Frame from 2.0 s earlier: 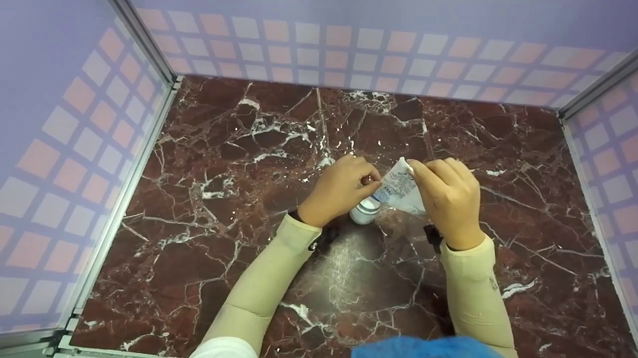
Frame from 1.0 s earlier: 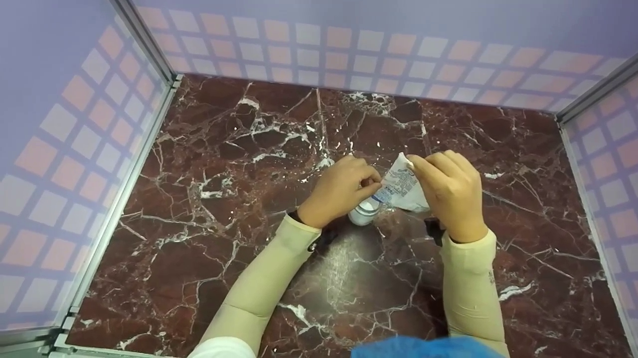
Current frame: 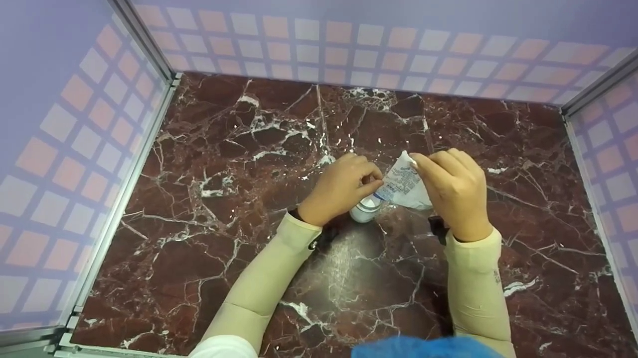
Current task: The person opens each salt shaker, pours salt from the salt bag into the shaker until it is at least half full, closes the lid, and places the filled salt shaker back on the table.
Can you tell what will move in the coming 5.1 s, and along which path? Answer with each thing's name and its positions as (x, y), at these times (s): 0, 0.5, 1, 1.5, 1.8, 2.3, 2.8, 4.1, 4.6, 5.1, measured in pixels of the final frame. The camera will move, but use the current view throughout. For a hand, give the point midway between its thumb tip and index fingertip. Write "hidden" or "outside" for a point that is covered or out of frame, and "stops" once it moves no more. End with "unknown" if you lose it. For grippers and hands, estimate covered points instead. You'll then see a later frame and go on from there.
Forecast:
right hand: (410, 153) (414, 152) (410, 153) (405, 154) (403, 157) (396, 162) (400, 161) (408, 157) (398, 159) (391, 162)

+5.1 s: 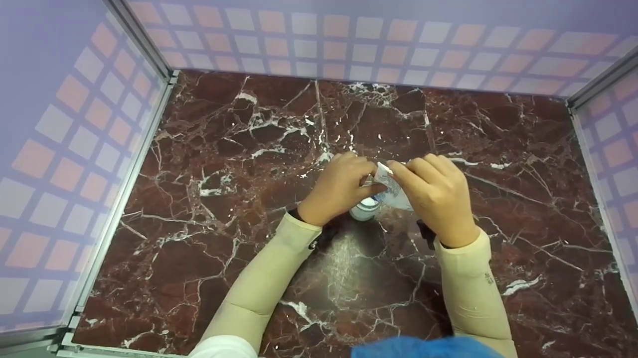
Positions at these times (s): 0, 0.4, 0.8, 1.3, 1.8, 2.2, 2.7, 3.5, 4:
white printed salt bag: (397, 187) (404, 182) stops
right hand: (388, 160) (401, 153) (407, 152) (405, 153) (410, 153) (413, 152) (404, 153) stops

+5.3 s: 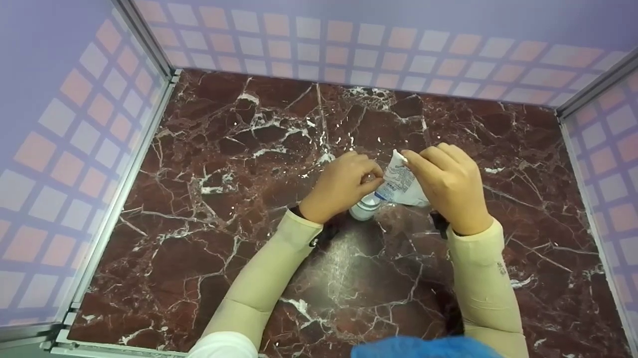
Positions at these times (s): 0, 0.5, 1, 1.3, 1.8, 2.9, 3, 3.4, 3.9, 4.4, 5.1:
right hand: (401, 151) (401, 150) (402, 150) (404, 151) (402, 151) (403, 152) (403, 152) (401, 150) (399, 146) (395, 144) (392, 139)

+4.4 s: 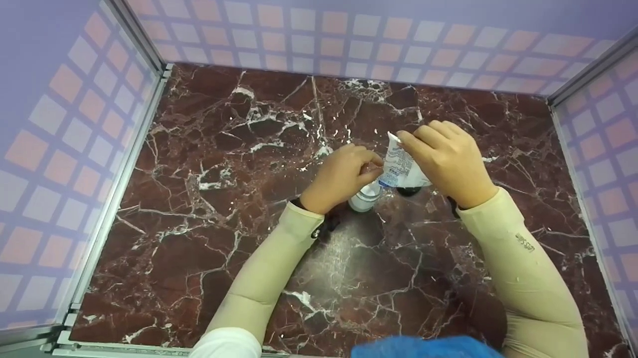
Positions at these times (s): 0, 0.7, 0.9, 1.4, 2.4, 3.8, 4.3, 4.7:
white printed salt bag: (406, 164) (401, 162) (401, 162) (399, 165) (391, 168) (387, 172) (396, 170) (398, 169)
right hand: (396, 134) (393, 129) (393, 129) (389, 132) (380, 141) (371, 146) (386, 139) (393, 140)

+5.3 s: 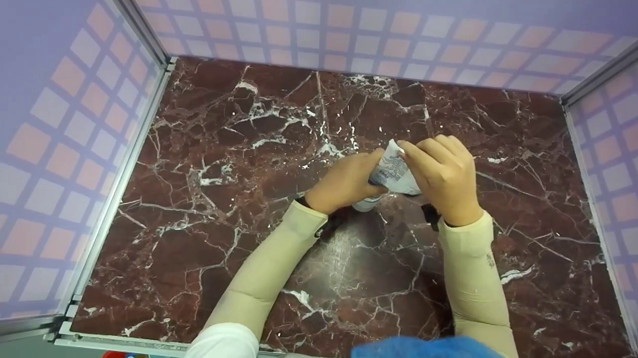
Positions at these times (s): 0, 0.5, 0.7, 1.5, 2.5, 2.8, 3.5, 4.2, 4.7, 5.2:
white printed salt bag: (401, 170) (402, 172) (402, 172) (416, 166) (412, 163) (414, 163) (416, 167) stops
right hand: (398, 143) (400, 145) (401, 144) (438, 131) (431, 142) (432, 143) stops

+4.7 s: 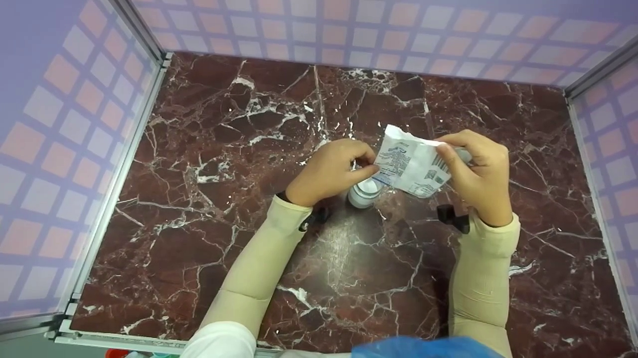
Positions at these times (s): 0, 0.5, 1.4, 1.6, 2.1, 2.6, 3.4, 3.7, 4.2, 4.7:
white printed salt bag: (414, 164) (414, 164) (411, 168) (411, 168) (416, 161) (416, 155) (439, 181) (451, 207) (421, 229) (472, 161)
left hand: (373, 164) (375, 166) (376, 165) (375, 166) (376, 163) (374, 166) (404, 174) (420, 191) (423, 206) (367, 168)
right hand: (433, 142) (434, 141) (428, 148) (428, 148) (442, 140) (442, 137) (468, 178) (489, 177) (429, 208) (481, 144)

